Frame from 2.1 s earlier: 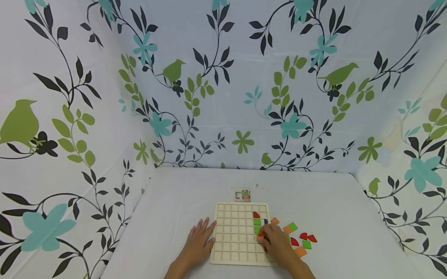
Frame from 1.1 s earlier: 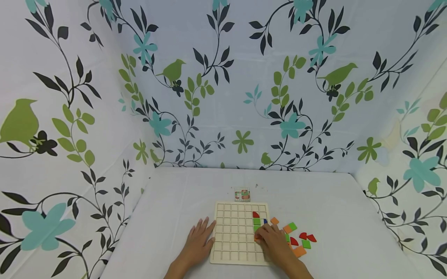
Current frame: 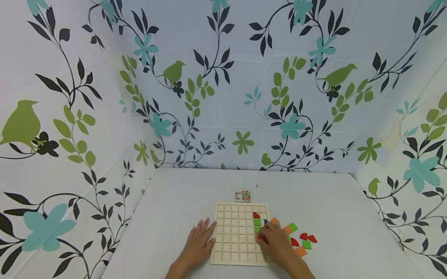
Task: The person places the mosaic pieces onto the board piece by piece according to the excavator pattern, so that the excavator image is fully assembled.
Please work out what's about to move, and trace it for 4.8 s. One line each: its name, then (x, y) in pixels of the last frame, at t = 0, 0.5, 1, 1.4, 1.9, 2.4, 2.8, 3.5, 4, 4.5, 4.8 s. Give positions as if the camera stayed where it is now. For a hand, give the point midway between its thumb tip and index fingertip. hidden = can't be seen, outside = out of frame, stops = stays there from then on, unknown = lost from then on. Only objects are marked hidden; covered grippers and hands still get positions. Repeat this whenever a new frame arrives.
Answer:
green square tile: (293, 227) (294, 226) (290, 221) (288, 221) (289, 216) (290, 216) (287, 215) (280, 225) (261, 249) stops
right hand: (255, 239) (291, 225) (285, 220) (284, 220) (286, 215) (285, 215) (281, 214) (273, 224) (256, 247) (253, 250) (253, 250)

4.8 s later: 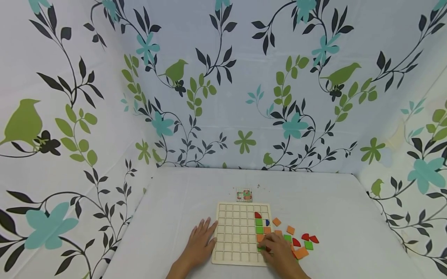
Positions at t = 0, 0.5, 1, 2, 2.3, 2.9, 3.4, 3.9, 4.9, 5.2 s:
orange square tile: (291, 230) (291, 230) (292, 225) (281, 209) (274, 207) (251, 213) stops
right hand: (254, 250) (279, 229) (285, 224) (275, 208) (268, 205) (246, 215) (248, 215) (274, 217) (304, 230) (305, 234)

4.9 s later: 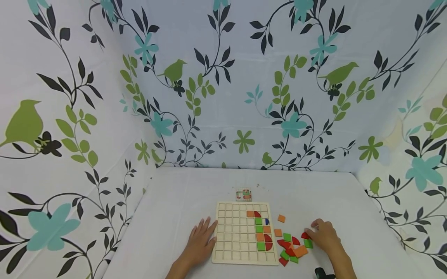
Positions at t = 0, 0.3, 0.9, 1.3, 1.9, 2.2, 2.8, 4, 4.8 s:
red quarter-circle tile: hidden (312, 234) (301, 222) (298, 220) (293, 219) (290, 215) (267, 212) (250, 222) (251, 222)
right hand: (303, 229) (305, 232) (296, 221) (292, 220) (289, 220) (285, 216) (262, 210) (246, 224) (277, 216)

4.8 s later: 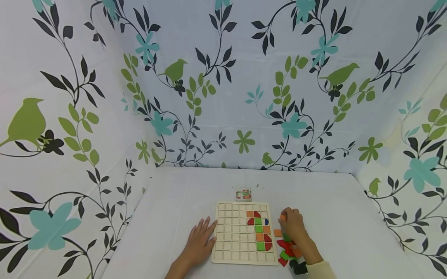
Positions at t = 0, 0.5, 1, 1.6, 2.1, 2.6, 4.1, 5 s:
orange square tile: (283, 218) (283, 217) (279, 219) (263, 221) (252, 228) stops
orange square tile: (278, 233) (278, 233) (278, 233) (278, 233) (278, 233) (278, 233) (278, 228) (276, 222)
right hand: (276, 217) (277, 215) (273, 217) (257, 218) (245, 230) (247, 231) (272, 227) (269, 221)

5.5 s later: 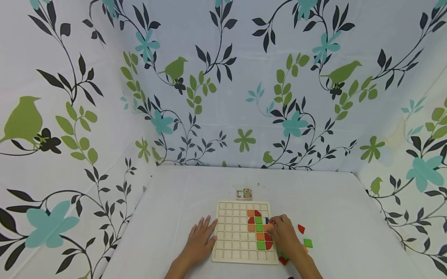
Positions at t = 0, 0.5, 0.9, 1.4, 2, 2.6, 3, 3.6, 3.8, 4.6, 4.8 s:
orange square tile: (270, 227) (252, 237) stops
orange square tile: (302, 250) (302, 250) (302, 250) (302, 250) (302, 248) (302, 247) (303, 244) (294, 232) (293, 231) (269, 231) (254, 245)
right hand: (264, 224) (246, 236) (245, 238) (247, 238) (286, 239) (296, 244) (296, 241) (290, 230) (288, 229) (264, 230) (250, 243)

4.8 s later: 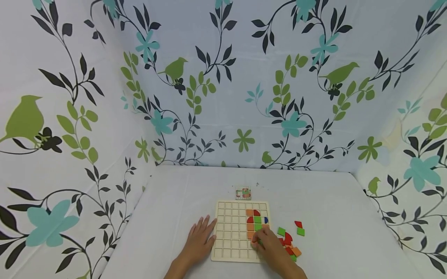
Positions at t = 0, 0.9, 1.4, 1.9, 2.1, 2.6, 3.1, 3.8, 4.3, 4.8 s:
red quarter-circle tile: (298, 224) (298, 224) (296, 221) (292, 217) (287, 219) (282, 212) (263, 206) (243, 213) stops
right hand: (249, 243) (252, 241) (290, 222) (283, 216) (282, 219) (276, 212) (257, 205) (238, 213) (238, 215) (269, 216)

